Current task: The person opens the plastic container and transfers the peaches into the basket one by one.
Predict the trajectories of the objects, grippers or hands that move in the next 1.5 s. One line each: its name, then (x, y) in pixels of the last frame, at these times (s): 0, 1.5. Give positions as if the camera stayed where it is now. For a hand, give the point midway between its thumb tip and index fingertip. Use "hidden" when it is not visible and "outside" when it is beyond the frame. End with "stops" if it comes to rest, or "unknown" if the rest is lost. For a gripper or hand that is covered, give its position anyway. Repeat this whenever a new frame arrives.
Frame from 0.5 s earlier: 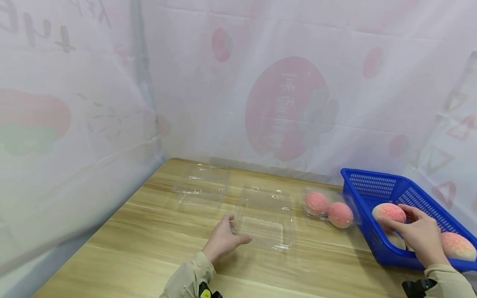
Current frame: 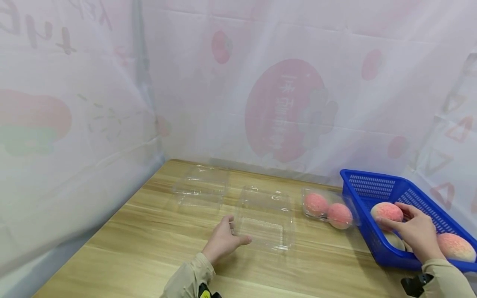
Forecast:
pink peach: (387, 214) (375, 216)
right hand: (379, 209) (379, 198)

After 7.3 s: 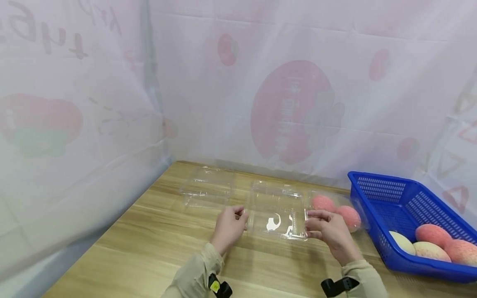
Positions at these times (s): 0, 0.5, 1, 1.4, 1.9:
empty clear plastic clamshell container: (277, 212) (272, 185) (262, 186) (255, 191) (249, 195)
left hand: (240, 210) (234, 192) (230, 185) (227, 190) (221, 187)
right hand: (299, 217) (292, 192) (279, 194) (275, 203) (268, 204)

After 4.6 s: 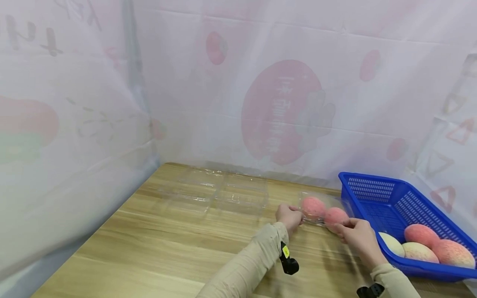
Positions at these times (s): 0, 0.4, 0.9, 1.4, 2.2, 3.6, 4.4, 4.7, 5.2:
clear plastic clamshell peach container: (326, 212) (323, 212) (321, 212) (320, 212) (319, 222) (273, 245) (264, 244) stops
pink peach: (313, 208) (309, 207) (309, 206) (307, 207) (306, 214) (258, 239) (250, 236) stops
pink peach: (336, 219) (333, 220) (332, 220) (330, 220) (330, 232) (286, 253) (277, 250) stops
left hand: (294, 214) (290, 210) (289, 208) (286, 208) (286, 219) (231, 251) (225, 244) (224, 241) (227, 232)
right hand: (328, 226) (326, 234) (347, 229) (337, 227) (339, 240) (300, 266) (300, 244) (306, 235) (281, 230)

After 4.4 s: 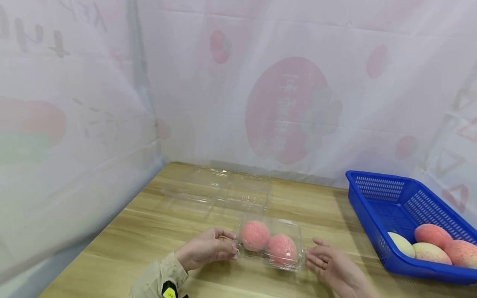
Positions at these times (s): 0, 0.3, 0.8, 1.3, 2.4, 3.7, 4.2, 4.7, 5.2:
left hand: (230, 244) (229, 240) (232, 232) (234, 238) (236, 240) (238, 242) (240, 242) (245, 240) (245, 239)
right hand: (306, 244) (312, 235) (287, 230) (265, 247) (260, 251) (259, 250) (259, 249) stops

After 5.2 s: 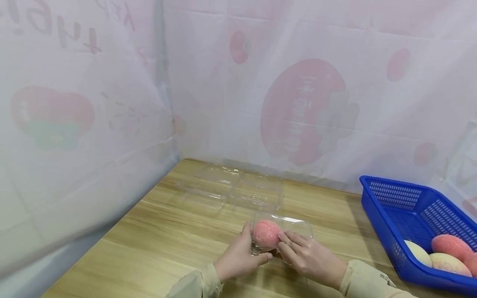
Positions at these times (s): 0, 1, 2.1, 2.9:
right hand: (274, 246) (275, 249) (278, 232) unknown

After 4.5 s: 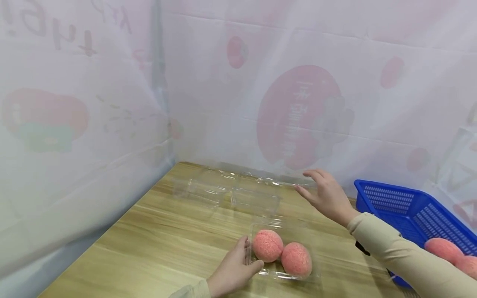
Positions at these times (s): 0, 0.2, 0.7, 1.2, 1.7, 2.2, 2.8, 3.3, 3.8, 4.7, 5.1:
pink peach: (296, 259) (296, 259) (296, 259) (296, 259) (296, 259) (296, 259) (295, 259) (297, 259) (298, 258) (299, 252) (303, 249)
right hand: (293, 182) (298, 187) (302, 221) (297, 244) (292, 248) (288, 251) (282, 254) (281, 258) (282, 256) (283, 251) (289, 245)

